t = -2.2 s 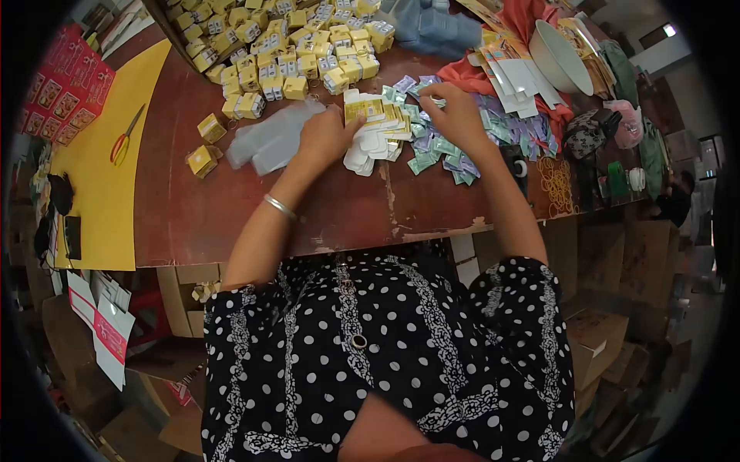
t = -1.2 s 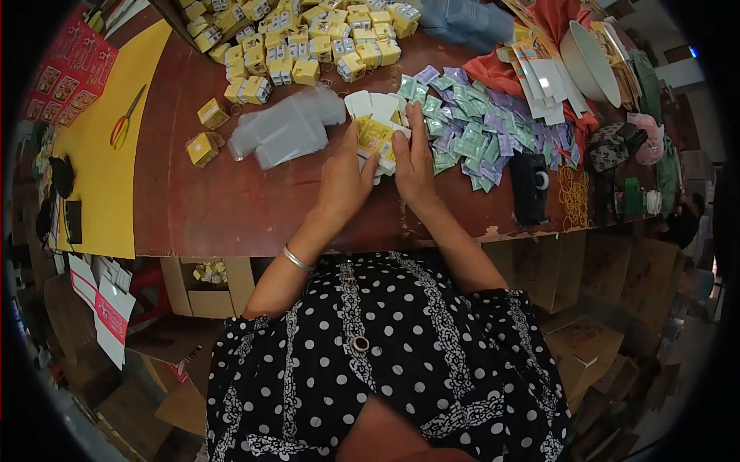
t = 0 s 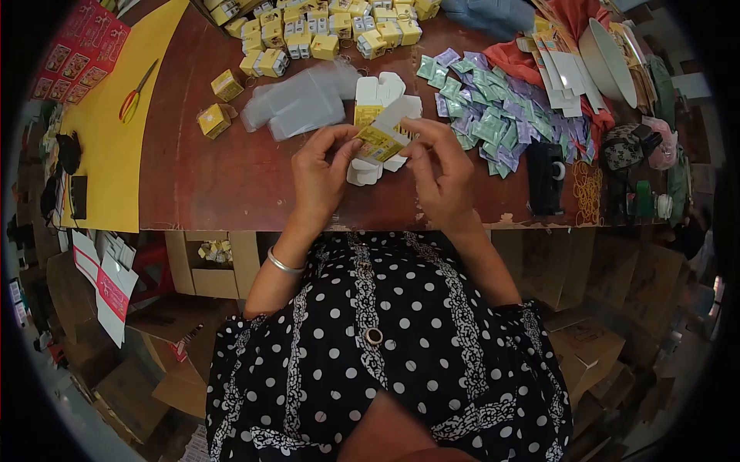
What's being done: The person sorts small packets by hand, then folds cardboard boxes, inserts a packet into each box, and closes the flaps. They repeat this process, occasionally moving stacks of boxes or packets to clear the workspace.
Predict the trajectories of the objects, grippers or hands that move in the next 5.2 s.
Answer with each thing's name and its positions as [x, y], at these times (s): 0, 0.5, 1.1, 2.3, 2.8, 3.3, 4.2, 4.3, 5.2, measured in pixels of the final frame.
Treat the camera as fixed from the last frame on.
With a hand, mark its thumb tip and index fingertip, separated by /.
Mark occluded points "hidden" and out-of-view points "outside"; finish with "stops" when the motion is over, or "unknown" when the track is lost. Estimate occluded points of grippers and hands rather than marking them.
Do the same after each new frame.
small yellow cardboard box: [386, 132] [374, 167] [381, 167] [406, 179] [403, 179] [394, 177] [404, 158] [408, 159] [417, 160]
small green packet: hidden hidden hidden hidden hidden hidden [489, 135] [487, 133] [414, 163]
left hand: [355, 143]/[351, 133] [350, 168]/[360, 151] [392, 197]/[372, 139] [401, 181]/[386, 155] [403, 188]/[389, 157] [398, 176]/[386, 152] [403, 177]/[392, 135] [408, 180]/[398, 138] [411, 191]/[398, 135]
right hand: [416, 151]/[411, 123] [386, 183]/[385, 170] [437, 154]/[434, 137] [406, 187]/[399, 157] [410, 170]/[400, 152] [405, 179]/[396, 154] [489, 138]/[493, 123] [484, 137]/[489, 123] [457, 173]/[448, 134]

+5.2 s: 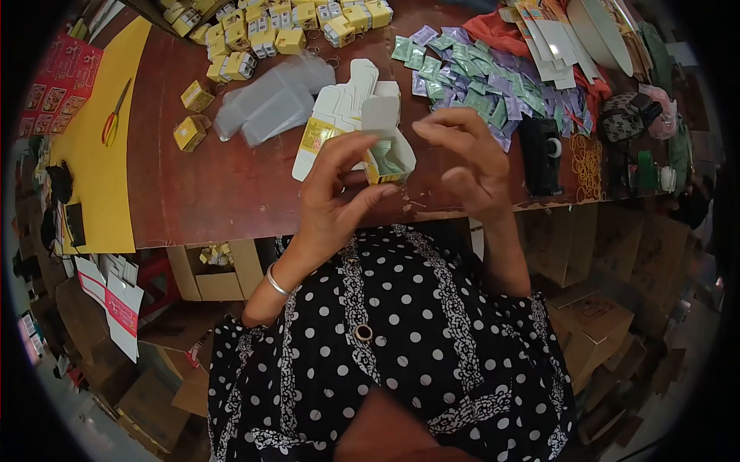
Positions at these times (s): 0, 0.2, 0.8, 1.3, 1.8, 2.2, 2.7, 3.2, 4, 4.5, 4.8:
small yellow cardboard box: [388, 157] [401, 172] [391, 174] [388, 174] [389, 175] [374, 162] [203, 138] [201, 147] stops
small yellow cardboard box: hidden hidden hidden hidden hidden hidden hidden [329, 138] [354, 165] [359, 167] [369, 172]
small green packet: [387, 159] [402, 182] hidden hidden hidden hidden hidden hidden hidden hidden hidden
left hand: [388, 189]/[365, 131] [398, 201]/[403, 158] [392, 182]/[364, 154] [395, 185]/[369, 155] [393, 185]/[366, 153] [383, 176]/[358, 142] [217, 141]/[195, 121] [337, 154]/[302, 118] [338, 164]/[346, 143] [367, 195]/[356, 143] [390, 196]/[368, 145]
right hand: [431, 169]/[420, 125] [400, 200]/[397, 129] [397, 180]/[376, 146] [398, 177]/[381, 151] [400, 174]/[382, 154] [394, 172]/[380, 151] [457, 118]/[445, 105] [437, 138]/[427, 130] [380, 178]/[369, 155] [389, 151]/[386, 141] [384, 184]/[376, 142]

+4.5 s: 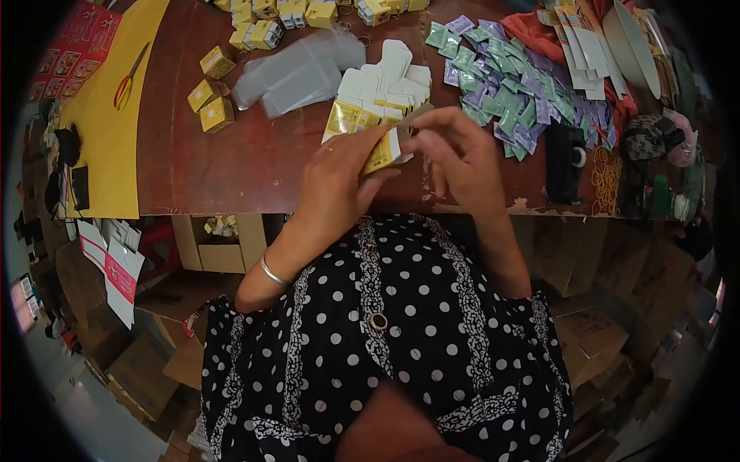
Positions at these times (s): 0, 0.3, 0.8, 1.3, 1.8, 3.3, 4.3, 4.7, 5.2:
small yellow cardboard box: [386, 150] [398, 157] [405, 164] [408, 177] [405, 168] [403, 163] [391, 136] [398, 129] [407, 142]
small green packet: hidden hidden hidden hidden hidden hidden [474, 86] [448, 108] [406, 141]
left hand: [390, 180]/[385, 125] [417, 185]/[399, 129] [413, 188]/[407, 136] [403, 193]/[407, 157] [403, 177]/[382, 144] [403, 179]/[403, 155] [392, 164]/[381, 113] [399, 162]/[386, 111] [403, 179]/[383, 110]
right hand: [420, 138]/[417, 127] [412, 172]/[409, 127] [420, 169]/[414, 132] [416, 182]/[407, 144] [415, 173]/[408, 150] [423, 172]/[422, 161] [471, 87]/[468, 73] [475, 106]/[475, 93] [453, 165]/[446, 110]

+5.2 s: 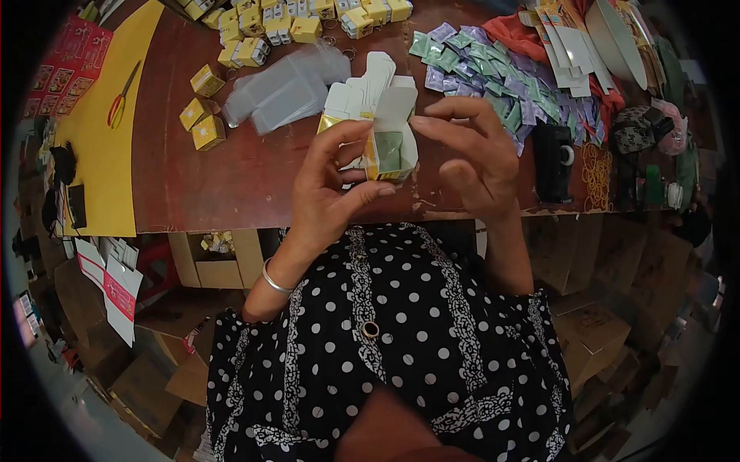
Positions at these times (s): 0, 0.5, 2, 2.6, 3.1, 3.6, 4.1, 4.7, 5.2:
small yellow cardboard box: [391, 152] [397, 177] [391, 166] [391, 173] [306, 147] [225, 146] stops
small yellow cardboard box: hidden hidden hidden hidden hidden [350, 138] [360, 145] [393, 186] [389, 174]
left hand: [389, 188]/[366, 122] [393, 193]/[384, 160] [399, 180]/[378, 142] [396, 182]/[387, 147] [314, 171]/[302, 152] [361, 155]/[325, 111] [374, 177]/[345, 114] [386, 199]/[395, 164] [385, 180]/[363, 134]
right hand: [435, 172]/[426, 119] [402, 187]/[387, 146] [402, 159]/[402, 146] [404, 168]/[405, 163] [414, 152]/[414, 118] [444, 137]/[437, 127] [393, 163]/[393, 119] [396, 187]/[380, 147] [401, 175]/[382, 151]

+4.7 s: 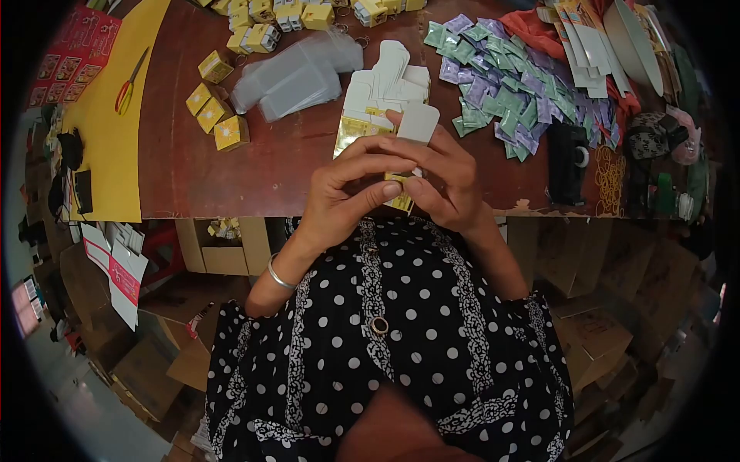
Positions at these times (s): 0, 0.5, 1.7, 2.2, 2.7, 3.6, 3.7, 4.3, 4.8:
small yellow cardboard box: [402, 180] [400, 168] [400, 159] [404, 154] [384, 147] [386, 141] [386, 140] [401, 158] [404, 165]
left hand: [395, 193]/[405, 157] [394, 173]/[373, 124] [405, 170]/[386, 127] [414, 178]/[397, 133] [394, 164]/[380, 132] [394, 160]/[366, 117] [395, 160]/[367, 118] [406, 181]/[399, 150] [413, 188]/[410, 150]
right hand: [406, 181]/[391, 139] [411, 169]/[393, 142] [410, 168]/[408, 144] [415, 151]/[423, 138] [395, 160]/[404, 148] [418, 147]/[412, 114] [418, 148]/[411, 118] [421, 136]/[421, 129] [416, 138]/[421, 132]

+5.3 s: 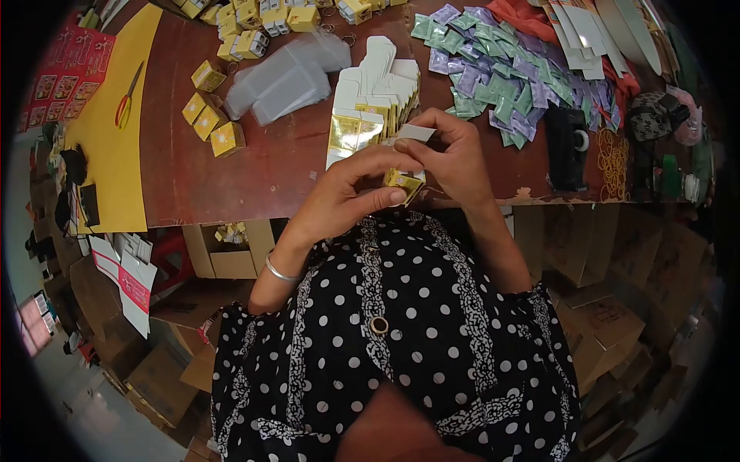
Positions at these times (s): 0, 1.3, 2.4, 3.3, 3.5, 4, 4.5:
small yellow cardboard box: [404, 179] [397, 163] [391, 165] [390, 143] [386, 146] [412, 138] [373, 143]
left hand: [404, 198]/[417, 175] [400, 176]/[385, 137] [396, 170]/[395, 143] [401, 164]/[382, 122] [397, 160]/[384, 120] [390, 164]/[347, 97] [376, 156]/[360, 115]
right hand: [400, 143]/[404, 137] [410, 160]/[401, 136] [408, 163]/[410, 155] [405, 142]/[403, 117] [402, 147]/[399, 126] [428, 147]/[429, 120] [472, 112]/[473, 98]

